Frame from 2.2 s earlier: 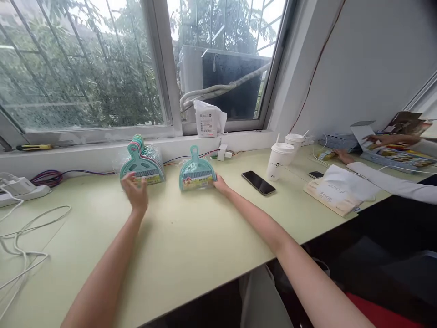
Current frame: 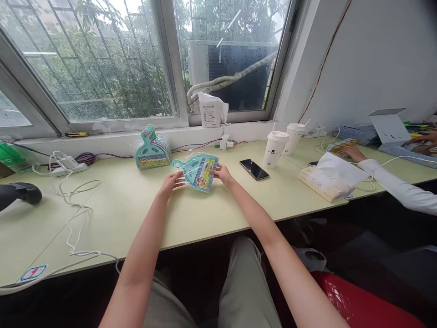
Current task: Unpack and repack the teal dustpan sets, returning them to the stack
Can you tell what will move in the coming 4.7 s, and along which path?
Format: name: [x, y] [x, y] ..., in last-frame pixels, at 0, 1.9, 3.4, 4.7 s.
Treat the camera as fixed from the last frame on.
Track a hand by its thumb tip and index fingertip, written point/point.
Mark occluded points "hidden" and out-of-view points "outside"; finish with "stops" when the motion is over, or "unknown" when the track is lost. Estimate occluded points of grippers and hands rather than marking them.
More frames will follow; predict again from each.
teal dustpan: [199, 171] [206, 164] [191, 172] [218, 185]
small teal hand brush: [197, 170] [204, 163] [219, 163] [217, 186]
colorful label card: [207, 175] [212, 167] hidden [258, 161]
clear plastic bag: [193, 170] [124, 193] stops
left hand: [182, 170]/[185, 174] [171, 166]/[174, 164] [177, 169]/[180, 167] [197, 185]/[204, 179]
right hand: [208, 170]/[210, 166] [214, 166]/[217, 163] [217, 158]/[216, 160] [206, 184]/[207, 181]

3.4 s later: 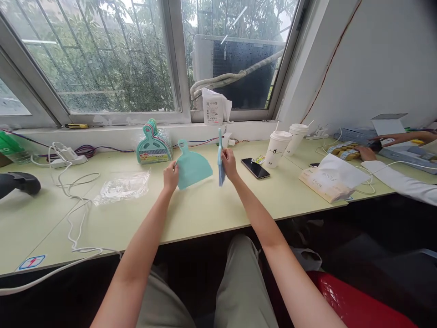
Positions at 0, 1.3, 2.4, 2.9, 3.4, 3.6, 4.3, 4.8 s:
teal dustpan: [193, 169] [219, 183] [206, 175] [195, 171] [190, 170] [187, 170] [191, 170] [195, 167]
small teal hand brush: [221, 160] [218, 183] [205, 175] [194, 171] [190, 171] [187, 171] [190, 171] [194, 166]
colorful label card: hidden [260, 160] [260, 160] [259, 159] [213, 170] [205, 180] [219, 188] [200, 173]
left hand: [179, 165]/[181, 163] [198, 182]/[206, 176] unknown
right hand: [219, 155]/[218, 157] [207, 181]/[208, 178] [203, 166]/[204, 166] [246, 163]/[250, 160] [230, 171]/[222, 169] [224, 169]/[219, 166] [220, 181]/[219, 178] [202, 168]/[209, 159]

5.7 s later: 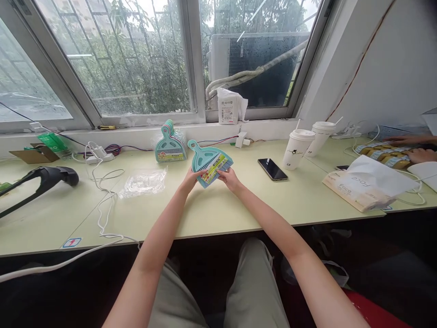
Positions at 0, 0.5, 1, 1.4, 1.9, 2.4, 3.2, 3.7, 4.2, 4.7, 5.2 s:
teal dustpan: [210, 164] [211, 164] [214, 164] [220, 161] [220, 177] [212, 177] [216, 161] [215, 160] [216, 159] stops
small teal hand brush: [208, 162] [210, 162] [213, 163] [219, 160] [218, 176] [209, 175] [215, 160] [213, 159] [215, 157] stops
colorful label card: [214, 169] [215, 170] [219, 170] [223, 166] [227, 175] [218, 179] [221, 167] [221, 167] [221, 165] [225, 163] [223, 167]
clear plastic bag: [143, 183] [143, 183] [143, 183] [183, 173] [184, 174] [196, 162] [201, 150] [204, 154] [208, 154] [213, 152] [214, 154]
left hand: [207, 171]/[205, 163] [208, 172]/[206, 164] [180, 166]/[176, 160] [196, 181]/[202, 179] [195, 178]/[195, 175] [192, 166]/[195, 167] [202, 162]/[198, 155] [204, 162]/[212, 165] [208, 163]/[213, 161] [213, 166]/[218, 162] [215, 170]/[213, 162]
right hand: [217, 169]/[220, 166] [216, 169]/[217, 167] [220, 169]/[222, 167] [225, 167]/[227, 163] [231, 175]/[228, 170] [220, 177]/[220, 172] [224, 167]/[225, 163] [223, 166]/[225, 163] [223, 164]/[227, 161] [226, 163]/[231, 160] [232, 159]/[231, 161]

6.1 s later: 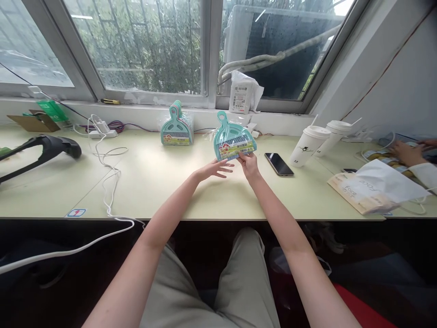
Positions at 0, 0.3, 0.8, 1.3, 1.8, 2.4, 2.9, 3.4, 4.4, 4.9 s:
teal dustpan: [234, 141] [228, 144] [227, 146] [209, 144] [214, 153] [221, 158] [226, 149] [221, 147] [173, 134] [173, 132]
small teal hand brush: [233, 139] [227, 142] [226, 145] [209, 143] [213, 151] [221, 156] [226, 147] [221, 146] [173, 133] [173, 131]
colorful label card: [236, 149] [230, 152] [229, 154] [211, 149] [215, 156] [222, 163] [225, 156] [219, 156] [174, 143] [173, 140]
clear plastic bag: [233, 138] [228, 142] [227, 145] [209, 144] [214, 153] [221, 158] [226, 149] [221, 147] [173, 134] [173, 132]
left hand: [226, 159]/[230, 154] [222, 155]/[220, 145] [222, 156]/[219, 148] [204, 154]/[203, 149] [203, 157]/[206, 155] [213, 159]/[206, 152] [216, 159]/[215, 159] [206, 155]/[198, 141] unknown
right hand: [237, 151]/[241, 145] [234, 153]/[237, 149] [232, 154]/[235, 151] [238, 156]/[235, 146] [235, 152]/[231, 152] [234, 162]/[234, 157] [238, 158]/[240, 153] [227, 161]/[235, 154] [186, 141]/[187, 128] [187, 136]/[194, 125]

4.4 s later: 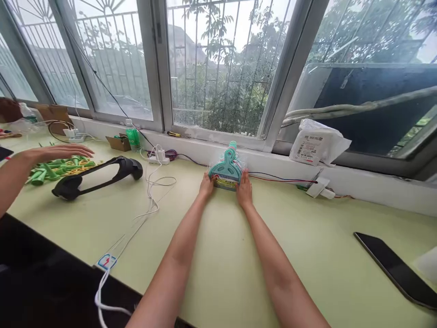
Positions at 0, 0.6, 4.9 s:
right hand: [239, 183]/[243, 169] [243, 179]/[254, 168] unknown

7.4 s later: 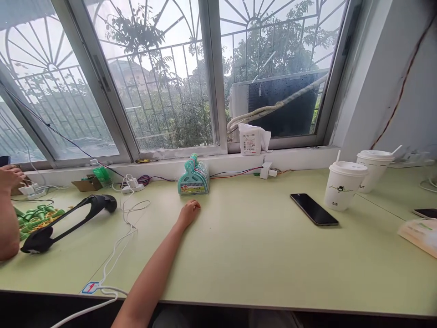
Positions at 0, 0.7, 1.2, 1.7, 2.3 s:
teal dustpan: [192, 183] [192, 183] [192, 184] [212, 192] [227, 196]
small teal hand brush: [192, 182] [192, 182] [192, 183] [212, 190] [225, 195]
colorful label card: [193, 190] [193, 190] [193, 191] [216, 200] [232, 203]
clear plastic bag: [192, 183] [192, 183] [192, 184] [212, 192] [227, 196]
left hand: [197, 207]/[200, 209] [181, 199]/[180, 194] [185, 189]/[178, 186] [205, 195]/[201, 193] [225, 205]/[215, 197]

